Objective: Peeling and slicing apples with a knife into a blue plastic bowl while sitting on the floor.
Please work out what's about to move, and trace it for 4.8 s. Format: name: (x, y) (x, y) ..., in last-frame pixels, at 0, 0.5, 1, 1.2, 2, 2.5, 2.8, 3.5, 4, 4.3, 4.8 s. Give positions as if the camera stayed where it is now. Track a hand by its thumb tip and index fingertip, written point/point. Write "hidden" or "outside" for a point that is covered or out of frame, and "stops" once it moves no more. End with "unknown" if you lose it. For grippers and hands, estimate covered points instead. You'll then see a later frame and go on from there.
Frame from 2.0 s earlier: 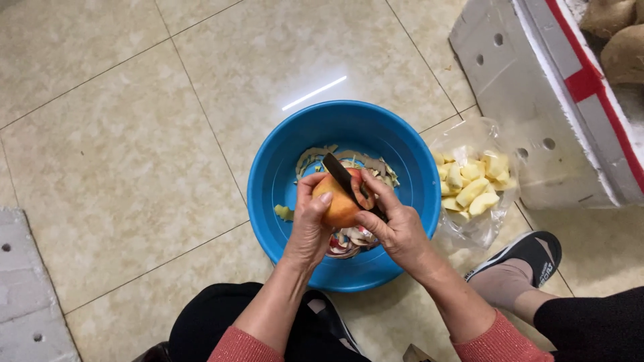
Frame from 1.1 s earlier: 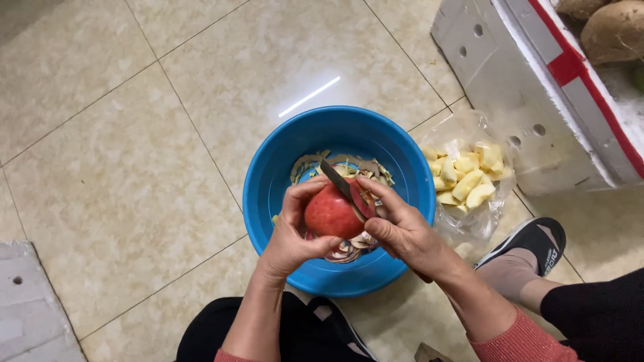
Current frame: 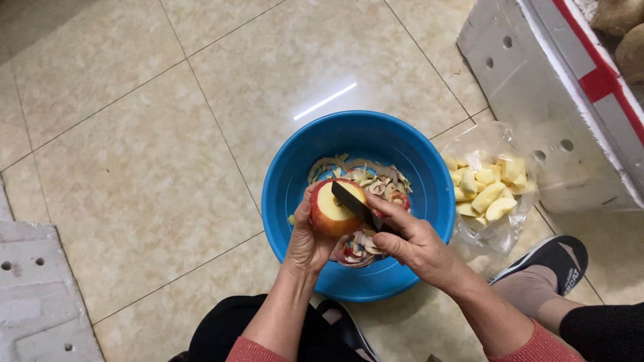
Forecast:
apple: (337, 208) (338, 218) (345, 225) (346, 204) (345, 222) (348, 215) (346, 211) (343, 239) (343, 223) (342, 233) (341, 246)
knife with dark blade and wooden handle: (378, 221) (377, 224) (375, 220) (375, 212) (380, 218) (382, 216) (378, 222) (377, 234) stops
left hand: (308, 200)/(320, 183) (305, 191)/(336, 192) (317, 186)/(355, 195) (325, 200)/(331, 183) (315, 205)/(340, 198) (316, 191)/(342, 185) (323, 194)/(341, 184) (320, 206)/(352, 206) (315, 193)/(345, 195) (313, 191)/(358, 200) (312, 194)/(362, 212)
right hand: (376, 239)/(366, 199) (369, 243)/(358, 197) (380, 236)/(367, 200) (366, 235)/(363, 189) (383, 232)/(368, 196) (379, 233)/(370, 197) (372, 243)/(364, 197) (380, 251)/(360, 214) (367, 252)/(364, 197) (376, 255)/(362, 206) (379, 250)/(360, 215)

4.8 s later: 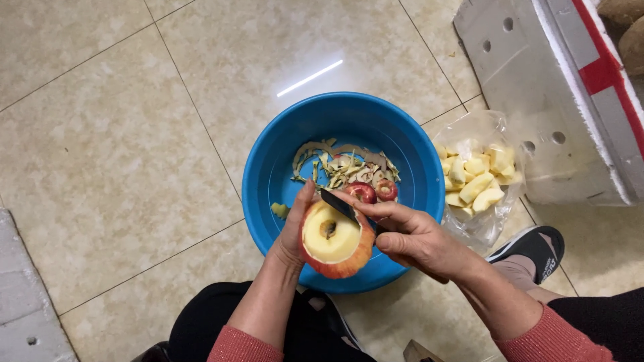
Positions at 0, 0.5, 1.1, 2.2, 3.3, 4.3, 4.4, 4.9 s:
apple: (334, 235) (329, 227) (331, 237) (342, 212) (347, 203) (338, 222) (339, 214) (345, 207)
knife with dark blade and wooden handle: (372, 224) (370, 233) (372, 239) (377, 225) (378, 219) stops
left hand: (303, 180)/(356, 200) (301, 173)/(353, 193) (313, 175)/(360, 205) (334, 175)/(348, 174) (373, 222)/(345, 180) (320, 195)/(356, 185) (312, 183)/(354, 173) (329, 186)/(346, 178)
right hand: (376, 241)/(355, 203) (363, 253)/(349, 199) (375, 259)/(349, 215) (370, 247)/(360, 191) (369, 241)/(369, 188) (382, 236)/(368, 202) (381, 234)/(372, 198) (373, 241)/(368, 200)

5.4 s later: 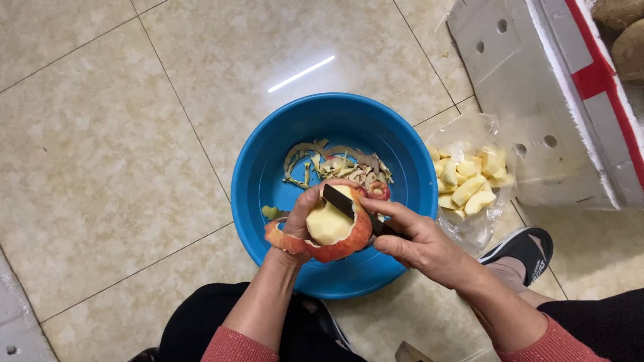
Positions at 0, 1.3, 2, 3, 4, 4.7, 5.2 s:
apple: (334, 216) (337, 211) (333, 212) (331, 197) (327, 216) (328, 228) (346, 191)
knife with dark blade and wooden handle: (375, 224) (381, 214) (409, 223) (368, 222) (369, 223) (366, 225) (375, 216)
left hand: (314, 185)/(357, 181) (328, 221)/(339, 175) (347, 209)/(331, 206) (308, 181)/(327, 165) (305, 203)/(330, 181) (302, 214)/(347, 176) (324, 200)/(342, 168)
right hand: (376, 242)/(362, 200) (382, 228)/(371, 191) (398, 205)/(399, 184) (365, 244)/(358, 192) (369, 242)/(355, 204) (370, 238)/(353, 200) (363, 237)/(370, 177)

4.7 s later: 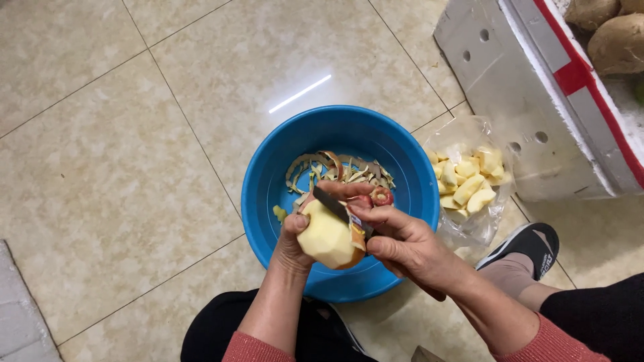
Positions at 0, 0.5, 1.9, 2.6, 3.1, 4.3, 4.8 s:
apple: (329, 233) (345, 200) (354, 201) (345, 203) (342, 197) (336, 202) (336, 206)
knife with dark blade and wooden handle: (365, 229) (373, 221) (387, 220) (385, 216) (376, 220) (379, 217) (381, 217)
left hand: (304, 220)/(344, 184) (325, 208)/(341, 179) (328, 218)/(352, 175) (344, 225)/(338, 172) (336, 212)/(333, 166) (332, 228)/(326, 170) (329, 239)/(325, 171)
right hand: (369, 241)/(352, 207) (363, 242)/(367, 185) (379, 243)/(376, 197) (384, 232)/(378, 187) (365, 244)/(368, 186) (377, 233)/(365, 189) (381, 230)/(367, 192)

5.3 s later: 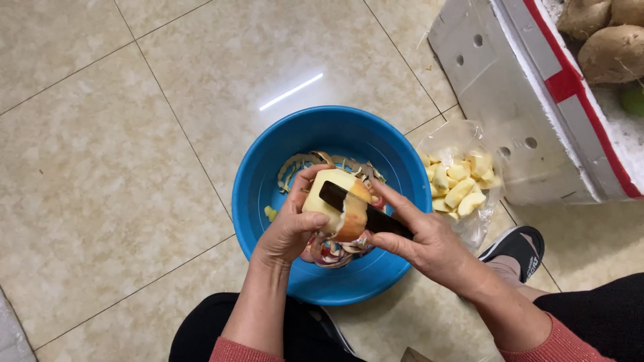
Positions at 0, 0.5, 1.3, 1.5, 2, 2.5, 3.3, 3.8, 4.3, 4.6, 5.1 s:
apple: (334, 202) (333, 203) (340, 202) (340, 204) (338, 207) (335, 200) (337, 208) (340, 203) (328, 210) (322, 203) (318, 202)
knife with dark blade and wooden handle: (375, 217) (381, 218) (377, 210) (377, 208) (379, 211) (375, 219) (380, 209) (380, 209) (372, 209) (360, 221) (362, 209)
left hand: (325, 221)/(325, 166) (328, 233)/(323, 168) (337, 223)/(324, 172) (337, 226)/(324, 173) (335, 235)/(325, 175) (334, 219)/(329, 169) (336, 238)/(326, 174) (338, 227)/(329, 169) (325, 241)/(315, 174) (327, 227)/(313, 174) (327, 233)/(305, 176)
right hand: (371, 242)/(372, 180) (380, 233)/(367, 189) (368, 226)/(362, 189) (377, 220)/(366, 194) (377, 224)/(366, 185) (368, 244)/(363, 190) (382, 229)/(367, 197) (374, 233)/(369, 191) (375, 229)/(358, 196) (358, 245)/(348, 186) (364, 231)/(351, 195)

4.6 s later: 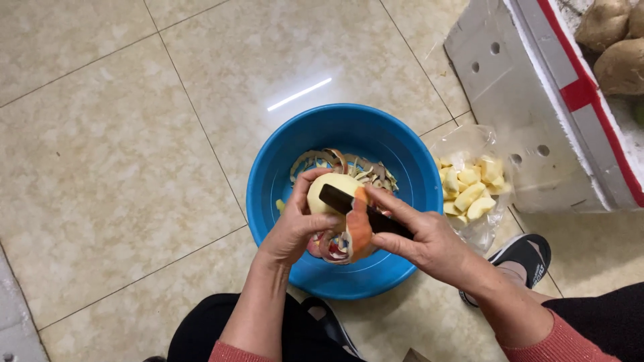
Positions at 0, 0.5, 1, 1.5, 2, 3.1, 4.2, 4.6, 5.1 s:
apple: (336, 200) (333, 199) (331, 200) (312, 190) (314, 188) (316, 196) (315, 191) (318, 200) (321, 205)
knife with dark blade and wooden handle: (375, 219) (376, 208) (379, 212) (375, 212) (353, 218) (358, 203) (353, 222) (384, 223) (361, 209)
left hand: (341, 224)/(328, 172) (340, 230)/(321, 173) (339, 233)/(315, 172) (299, 206)/(291, 161) (292, 185)/(305, 177) (310, 200)/(298, 169) (286, 184)/(314, 179) (284, 184)/(322, 187) (290, 186)/(328, 192)
right hand: (372, 243)/(365, 184) (379, 229)/(367, 194) (377, 220)/(369, 172) (364, 219)/(368, 187) (345, 244)/(340, 187) (349, 211)/(343, 179) (343, 239)/(357, 188) (370, 205)/(369, 159) (349, 228)/(354, 177)

